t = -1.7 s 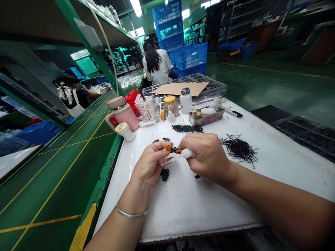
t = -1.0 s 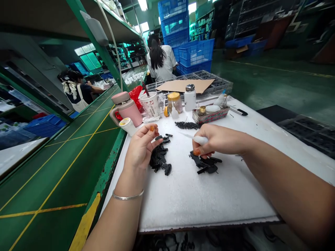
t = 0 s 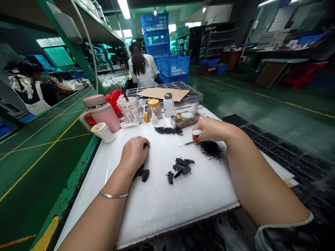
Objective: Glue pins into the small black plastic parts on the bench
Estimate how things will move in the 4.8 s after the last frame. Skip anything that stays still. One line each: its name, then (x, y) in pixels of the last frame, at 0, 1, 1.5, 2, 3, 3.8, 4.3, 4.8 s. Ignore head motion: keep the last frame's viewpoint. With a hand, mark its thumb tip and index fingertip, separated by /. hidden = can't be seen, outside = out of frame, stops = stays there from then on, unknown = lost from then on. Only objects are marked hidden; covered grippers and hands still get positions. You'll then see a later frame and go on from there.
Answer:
white glue squeeze bottle: (197, 132) (192, 134) hidden hidden (182, 127) (168, 143) (165, 151) (174, 128)
small black plastic part: hidden (137, 139) (134, 133) (133, 133) (145, 139) (153, 144) stops
left hand: (147, 146)/(150, 146) (138, 133)/(140, 133) (133, 136)/(133, 130) (134, 135)/(132, 131) (147, 141)/(146, 132) (155, 147)/(155, 139) stops
right hand: (200, 140)/(196, 142) (199, 140)/(193, 139) (197, 139)/(191, 136) (193, 140)/(188, 139) (179, 135)/(175, 135) (161, 144)/(158, 146) (161, 146)/(155, 151) (160, 133)/(161, 130)

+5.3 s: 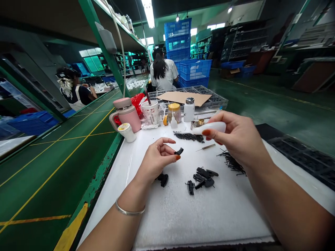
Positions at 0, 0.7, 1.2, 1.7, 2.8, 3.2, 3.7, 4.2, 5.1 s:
white glue squeeze bottle: (213, 128) (204, 134) (203, 135) (203, 135) (203, 136) (192, 144) (192, 145) (212, 126) (210, 126)
small black plastic part: (179, 151) (181, 155) (182, 155) (182, 155) (179, 148) (178, 147) (178, 148) (197, 129) (198, 127)
left hand: (182, 156)/(175, 143) (182, 159)/(179, 145) (182, 160)/(179, 145) (182, 159)/(179, 145) (182, 154)/(171, 137) (180, 153)/(170, 135) (181, 153)/(172, 137) (164, 136)/(156, 129) (182, 137)/(183, 136)
right hand: (200, 130)/(206, 126) (194, 134)/(198, 138) (193, 135)/(196, 138) (193, 135)/(197, 138) (188, 142)/(192, 137) (179, 153)/(178, 151) (179, 151)/(179, 152) (196, 132)/(196, 130) (197, 132)/(197, 129)

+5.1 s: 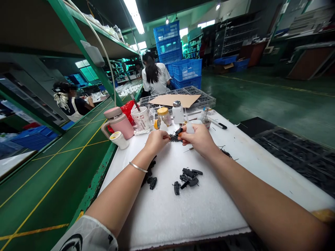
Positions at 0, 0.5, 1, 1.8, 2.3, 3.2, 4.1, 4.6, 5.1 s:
white glue squeeze bottle: (189, 129) (180, 140) (178, 146) (177, 145) (177, 144) (182, 147) (202, 145) (197, 135) (177, 146)
small black plastic part: (179, 131) (169, 142) (167, 148) (167, 148) (168, 150) (176, 157) (172, 181) stops
small black plastic part: hidden hidden hidden hidden hidden hidden hidden (153, 149) (161, 153)
left hand: (169, 140)/(171, 140) (160, 146)/(158, 142) (159, 150)/(159, 148) (162, 151)/(160, 148) (163, 153)/(160, 150) (147, 143)/(146, 140) (153, 155)/(154, 158) (153, 146)/(155, 144) (162, 150)/(166, 146)
right hand: (178, 135)/(179, 133) (170, 145)/(169, 147) (167, 151)/(166, 154) (169, 151)/(166, 153) (168, 153)/(166, 153) (177, 160)/(176, 159) (208, 155)/(204, 154) (191, 143)/(188, 141) (161, 153)/(165, 153)

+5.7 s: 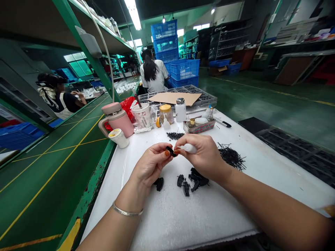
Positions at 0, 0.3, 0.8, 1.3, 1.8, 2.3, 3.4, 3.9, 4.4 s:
white glue squeeze bottle: (189, 148) (187, 152) (185, 155) (185, 152) (190, 153) (190, 153) hidden hidden (192, 131)
small black plastic part: (171, 151) (171, 151) (170, 150) (170, 150) (169, 152) (169, 152) (170, 148) (169, 148) (167, 145)
right hand: (177, 149)/(177, 151) (184, 149)/(177, 154) (187, 153)/(177, 156) (187, 150)/(178, 154) (186, 150)/(180, 153) (184, 149)/(180, 154) unknown

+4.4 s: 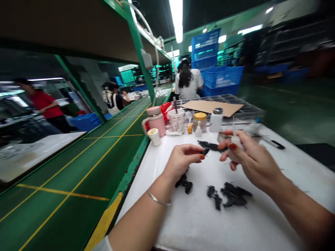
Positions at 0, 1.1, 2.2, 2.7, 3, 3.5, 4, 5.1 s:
white glue squeeze bottle: (236, 143) (243, 146) (225, 153) (233, 149) (230, 151) (234, 153) (277, 135) (249, 147)
small black plastic part: (205, 151) (209, 158) (214, 160) (214, 156) (213, 156) (214, 157) (248, 135) (227, 150)
left hand: (208, 157)/(206, 151) (212, 162)/(206, 145) (212, 158)/(207, 141) (211, 154)/(207, 144) (215, 158)/(210, 151) (212, 159)/(209, 148) (201, 139)/(197, 136) (207, 148)/(200, 145)
right hand: (227, 144)/(222, 136) (233, 146)/(233, 147) (216, 153)/(215, 156) (217, 152)/(219, 152) (214, 152)/(216, 155) (217, 153)/(221, 160) (251, 131)/(253, 137) (227, 147)/(231, 154)

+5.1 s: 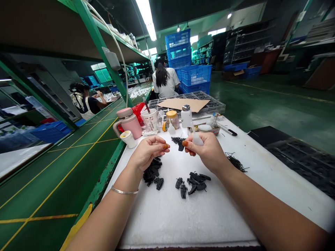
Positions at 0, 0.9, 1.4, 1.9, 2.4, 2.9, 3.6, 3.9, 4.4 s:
white glue squeeze bottle: (197, 139) (190, 146) (188, 146) (189, 147) (191, 148) (190, 152) (185, 158) stops
small black plastic part: (181, 144) (175, 152) (172, 153) (173, 153) (174, 154) (171, 159) (168, 165) stops
left hand: (168, 145)/(165, 143) (163, 155)/(160, 153) (163, 152)/(164, 150) (159, 155)/(164, 151) (154, 157)/(156, 155) (163, 156)/(159, 157) (161, 161)/(161, 164) stops
right hand: (180, 142)/(186, 147) (174, 150)/(181, 156) (174, 149)/(181, 156) unknown

